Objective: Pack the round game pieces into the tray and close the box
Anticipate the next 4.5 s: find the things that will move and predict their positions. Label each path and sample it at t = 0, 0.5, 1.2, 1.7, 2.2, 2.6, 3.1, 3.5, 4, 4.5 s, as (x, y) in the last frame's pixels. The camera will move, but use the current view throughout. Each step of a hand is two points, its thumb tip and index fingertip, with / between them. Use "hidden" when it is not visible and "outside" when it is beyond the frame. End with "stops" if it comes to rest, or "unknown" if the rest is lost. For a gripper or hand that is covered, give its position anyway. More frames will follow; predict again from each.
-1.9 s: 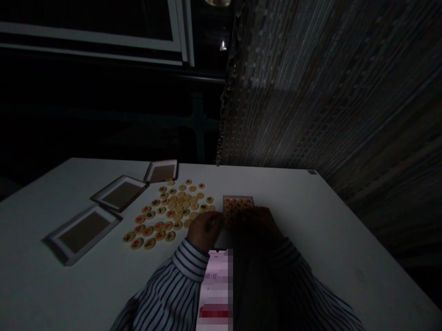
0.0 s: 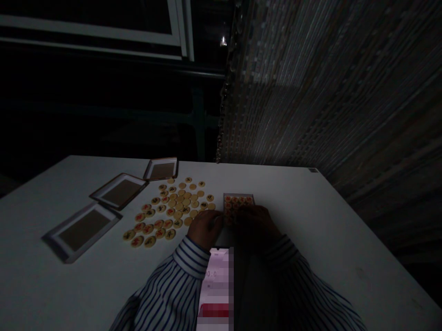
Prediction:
left hand: (221, 217)/(223, 215) (221, 217)/(223, 215) (221, 218)/(223, 216) (221, 218)/(223, 216) (221, 218)/(222, 215) (220, 218)/(222, 215) (220, 217)/(223, 215) (216, 216)/(218, 212) (203, 214)/(205, 210) (175, 219)/(176, 214)
right hand: (238, 222)/(237, 218) (238, 224)/(236, 218) (238, 224)/(237, 218) (239, 224)/(236, 219) (239, 224)/(236, 217) (246, 214)/(245, 211) (260, 205)/(257, 202) (262, 204)/(258, 201) (267, 202)/(262, 198) (264, 202)/(260, 197)

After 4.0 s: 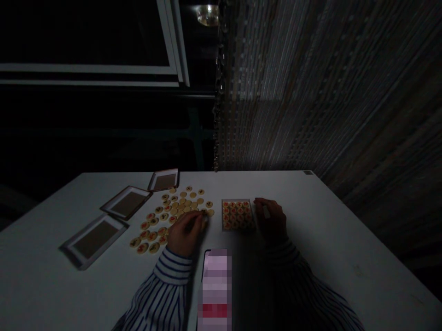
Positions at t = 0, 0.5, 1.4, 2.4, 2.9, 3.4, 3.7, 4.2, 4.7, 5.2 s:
left hand: (201, 218)/(202, 215) (175, 224)/(176, 220) (167, 256)/(168, 247) (167, 247)/(166, 236) (173, 246)/(169, 236) stops
right hand: (258, 204)/(255, 201) (256, 204)/(253, 200) (237, 226)/(232, 222) (204, 251)/(199, 242) (193, 238)/(190, 232) (189, 236)/(185, 231) (188, 237)/(184, 234) (190, 238)/(185, 234) stops

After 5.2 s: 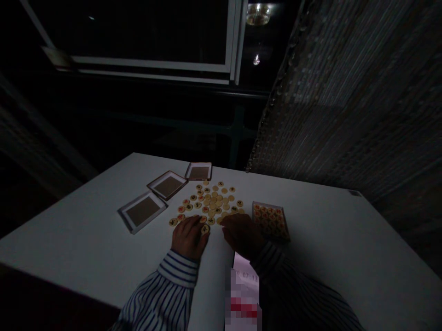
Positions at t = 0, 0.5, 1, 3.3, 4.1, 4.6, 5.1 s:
round wooden game piece: (205, 229) (211, 227) (225, 223) (251, 215) (251, 213) (252, 213) (259, 216)
left hand: (205, 233)/(204, 224) (211, 233)/(210, 222) (226, 228)/(225, 218) (252, 221)/(251, 215) (250, 216)/(250, 213) stops
right hand: (226, 229)/(220, 225) (230, 226)/(226, 222) (244, 219)/(239, 214) unknown

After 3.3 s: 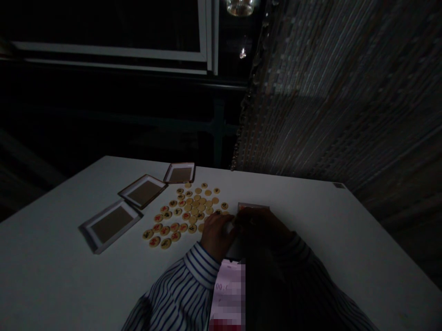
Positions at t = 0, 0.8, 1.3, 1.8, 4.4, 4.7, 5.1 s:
left hand: (235, 226)/(234, 219) (232, 220)/(233, 217) stops

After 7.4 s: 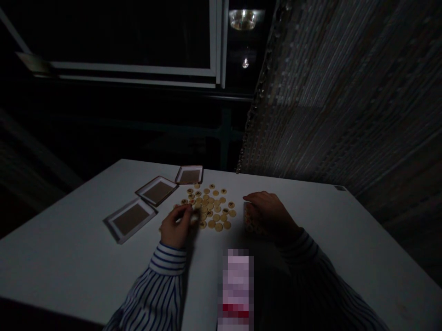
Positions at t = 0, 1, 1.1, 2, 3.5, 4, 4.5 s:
round wooden game piece: (202, 223) (202, 224) (202, 224) (202, 225) (213, 215) (220, 211) (232, 205)
left hand: (191, 208)/(191, 207) (203, 228)/(200, 221) (203, 228)/(200, 221) (202, 228)/(200, 221) (213, 219)/(212, 212) (220, 216)/(220, 208) (232, 209)/(231, 202)
right hand: (249, 205)/(243, 200) (220, 222)/(217, 218) (220, 222)/(215, 218) (219, 222)/(214, 217) (239, 210)/(234, 203) (247, 206)/(242, 200) (252, 204)/(247, 197)

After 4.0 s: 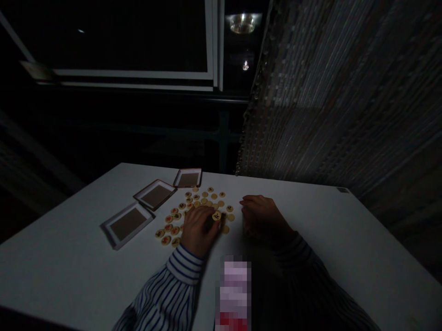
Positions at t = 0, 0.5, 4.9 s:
round wooden game piece: (216, 216) (229, 209) (240, 213)
left hand: (217, 221)/(217, 213) (230, 214)/(229, 206) (237, 216)/(237, 213)

